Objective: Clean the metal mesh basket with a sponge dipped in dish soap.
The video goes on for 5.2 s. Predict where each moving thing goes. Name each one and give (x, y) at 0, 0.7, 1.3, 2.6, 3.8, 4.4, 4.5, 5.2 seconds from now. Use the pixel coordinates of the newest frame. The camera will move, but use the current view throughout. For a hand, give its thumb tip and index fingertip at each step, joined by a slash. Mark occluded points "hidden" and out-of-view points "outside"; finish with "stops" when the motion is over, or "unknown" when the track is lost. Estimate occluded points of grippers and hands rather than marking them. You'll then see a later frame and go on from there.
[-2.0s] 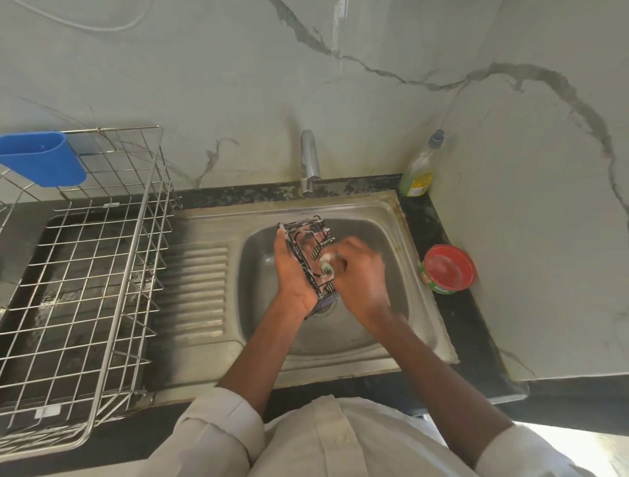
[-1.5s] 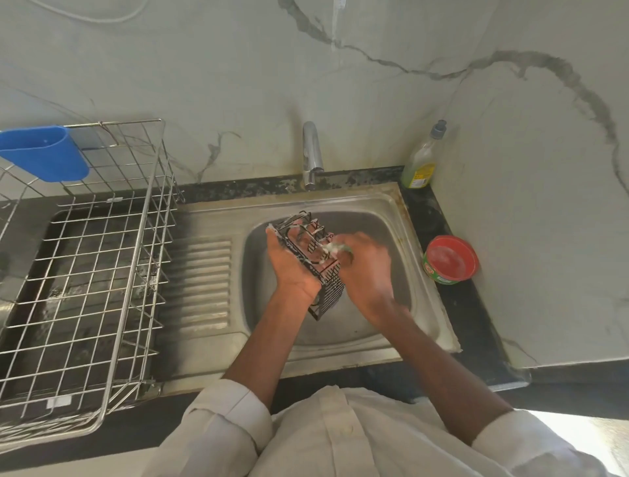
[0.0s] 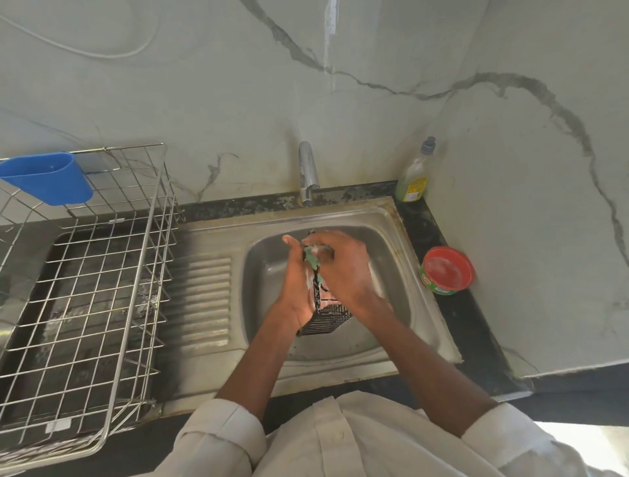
black wire mesh basket: (324, 300) (310, 280) (320, 288) (329, 285) (308, 275) (305, 279) (309, 278) (311, 266)
small green sponge: (312, 258) (316, 276) (313, 251) (319, 240) (326, 273) (319, 286) (337, 273) (310, 278)
left hand: (287, 238)/(326, 243) (265, 237)/(310, 242) (280, 234)/(330, 244) (288, 229)/(335, 245) (258, 242)/(308, 236) (262, 249)/(305, 242) (260, 248)/(300, 243) (263, 253)/(300, 239)
right hand: (326, 251)/(308, 243) (319, 270)/(314, 266) (319, 254)/(307, 245) (332, 239)/(314, 231) (345, 278)/(328, 268) (335, 290)/(316, 281) (345, 283)/(329, 274) (321, 286)/(310, 276)

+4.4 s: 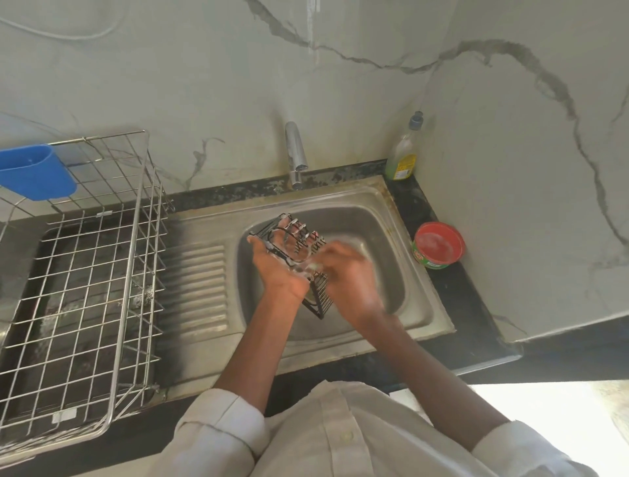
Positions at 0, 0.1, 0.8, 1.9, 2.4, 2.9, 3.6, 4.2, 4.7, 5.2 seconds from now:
black wire mesh basket: (299, 260) (302, 259) (304, 247) (305, 264) (314, 268) (321, 263) (319, 270) (320, 268) (306, 261) (311, 269)
small green sponge: (313, 266) (330, 252) (303, 258) (329, 253) (333, 230) (349, 212) (323, 208) (299, 212) (300, 245) (287, 219)
left hand: (254, 232)/(296, 223) (252, 232)/(291, 225) (255, 237)/(291, 221) (265, 251)/(279, 240) (264, 221)/(293, 229) (296, 215)/(322, 228) (279, 220)/(324, 232) (302, 221)/(332, 228) (272, 216)/(315, 218) (295, 222)/(325, 226)
right hand: (328, 269)/(309, 261) (338, 261)/(322, 253) (315, 265)/(302, 255) (332, 253)/(328, 246) (334, 233)/(327, 229) (342, 223)/(338, 218) (332, 211)/(319, 202) (317, 216)/(298, 206) (315, 238)/(297, 238) (307, 218)/(287, 217)

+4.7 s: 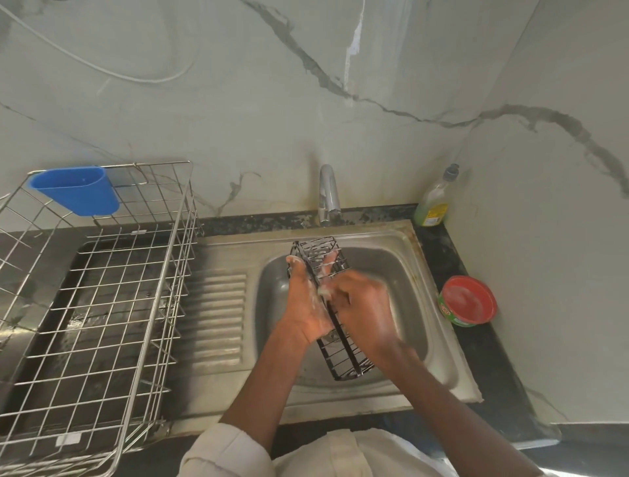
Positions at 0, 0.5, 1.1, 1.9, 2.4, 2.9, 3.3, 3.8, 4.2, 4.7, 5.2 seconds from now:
black wire mesh basket: (329, 307) (333, 317) (333, 304) (319, 294) (320, 294) (318, 291) (314, 292) (327, 295) (315, 301) (309, 294) (309, 289)
small green sponge: (325, 291) (315, 263) (332, 262) (331, 278) (309, 281) (332, 265) (320, 275) (327, 236) (332, 304) (320, 314) (309, 304)
left hand: (300, 257)/(342, 263) (322, 265)/(352, 274) (297, 252)/(342, 263) (274, 254)/(319, 254) (275, 251)/(318, 254) (270, 253)/(315, 252) (272, 252)/(317, 255) (286, 253)/(324, 253) (283, 259)/(324, 262) (289, 256)/(320, 260) (289, 259)/(318, 262)
right hand: (342, 285)/(323, 284) (335, 264)/(316, 261) (351, 266)/(335, 260) (349, 285)/(331, 278) (325, 281)/(310, 282) (342, 265)/(326, 263) (334, 274)/(320, 275) (341, 242)/(327, 238) (349, 301)/(332, 296) (332, 312)/(318, 315) (325, 308)/(310, 310)

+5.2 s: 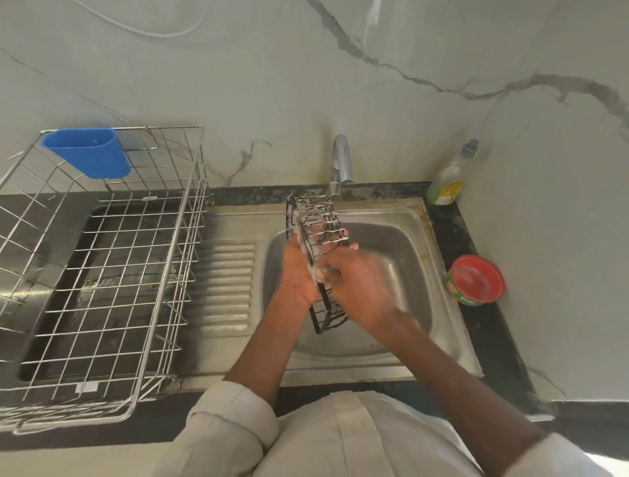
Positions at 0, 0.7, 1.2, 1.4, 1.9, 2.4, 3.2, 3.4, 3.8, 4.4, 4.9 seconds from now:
black wire mesh basket: (318, 260) (328, 264) (332, 251) (324, 257) (326, 258) (324, 259) (333, 265) (335, 269) (329, 269) (331, 295) (326, 273)
small green sponge: (318, 272) (359, 252) (326, 241) (327, 266) (347, 246) (345, 277) (344, 248) (343, 246) (343, 246) (313, 259) (326, 260)
left hand: (300, 229)/(329, 233) (324, 230)/(342, 232) (300, 226)/(346, 233) (288, 231)/(339, 237) (296, 229)/(349, 244) (287, 230)/(332, 242) (305, 224)/(358, 236) (310, 224)/(361, 237) (302, 226)/(351, 239) (286, 231)/(335, 245) (290, 230)/(318, 242)
right hand: (333, 278)/(319, 278) (365, 253)/(361, 247) (334, 245)/(323, 243) (345, 266)/(330, 260) (364, 252)/(352, 243) (354, 279)/(343, 272) (370, 251)/(355, 241) (364, 248)/(348, 242) (350, 251)/(336, 248) (332, 272)/(321, 266) (342, 270)/(328, 264)

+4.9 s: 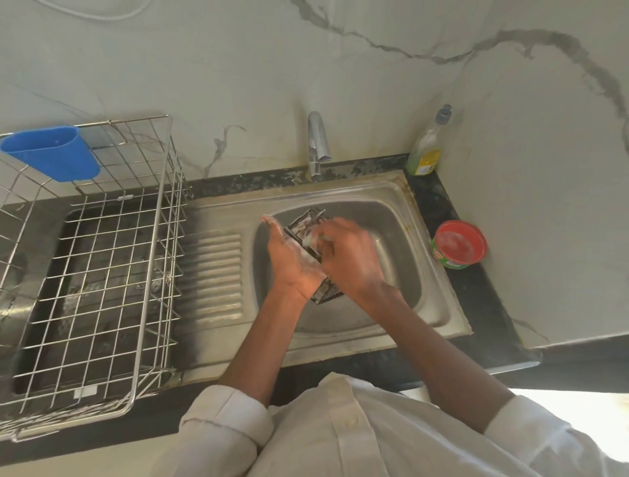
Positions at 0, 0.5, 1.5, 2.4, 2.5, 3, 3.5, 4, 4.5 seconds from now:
black wire mesh basket: (313, 251) (319, 245) (310, 245) (322, 254) (322, 254) (325, 253) (325, 254) (327, 253) (313, 243)
small green sponge: (311, 238) (325, 218) (347, 234) (328, 222) (335, 229) (349, 229) (336, 216) (336, 224) (326, 266)
left hand: (271, 211)/(302, 221) (283, 209)/(322, 215) (257, 218)/(307, 216) (292, 216)/(321, 225) (292, 216)/(320, 224) (296, 214)/(324, 222) (279, 210)/(326, 219) (282, 210)/(329, 220) (272, 215)/(311, 222)
right hand: (328, 246)/(314, 242) (338, 219)/(327, 215) (352, 233)/(347, 231) (339, 226)/(324, 217) (345, 231)/(330, 225) (348, 236)/(344, 216) (338, 217)/(330, 215) (350, 223)/(339, 216) (336, 263)/(321, 260)

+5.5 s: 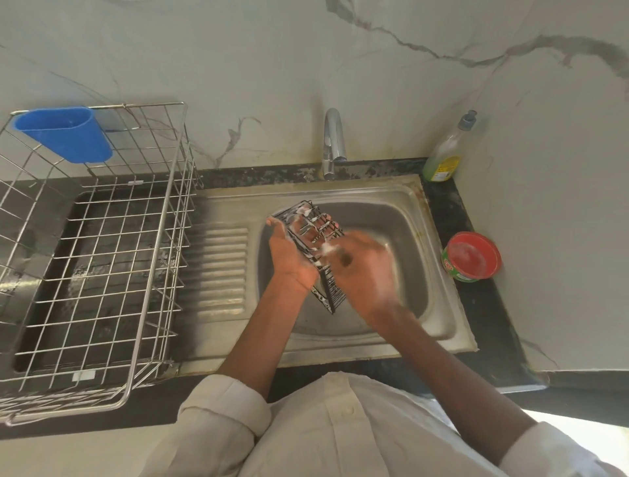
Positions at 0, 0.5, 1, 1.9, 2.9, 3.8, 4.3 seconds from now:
black wire mesh basket: (314, 251) (319, 252) (327, 255) (335, 264) (331, 248) (337, 252) (344, 250)
small green sponge: (329, 252) (343, 229) (334, 216) (351, 221) (370, 261) (314, 241) (313, 230)
left hand: (270, 219)/(308, 215) (265, 223)/(310, 215) (282, 213)/(325, 210) (278, 220)/(335, 228) (273, 222)/(310, 216) (277, 210)/(333, 222) (280, 220)/(328, 221)
right hand: (339, 253)/(330, 247) (357, 233)/(349, 225) (349, 219)/(337, 214) (360, 229)/(352, 218) (386, 268)/(375, 257) (345, 238)/(329, 230) (330, 232)/(317, 224)

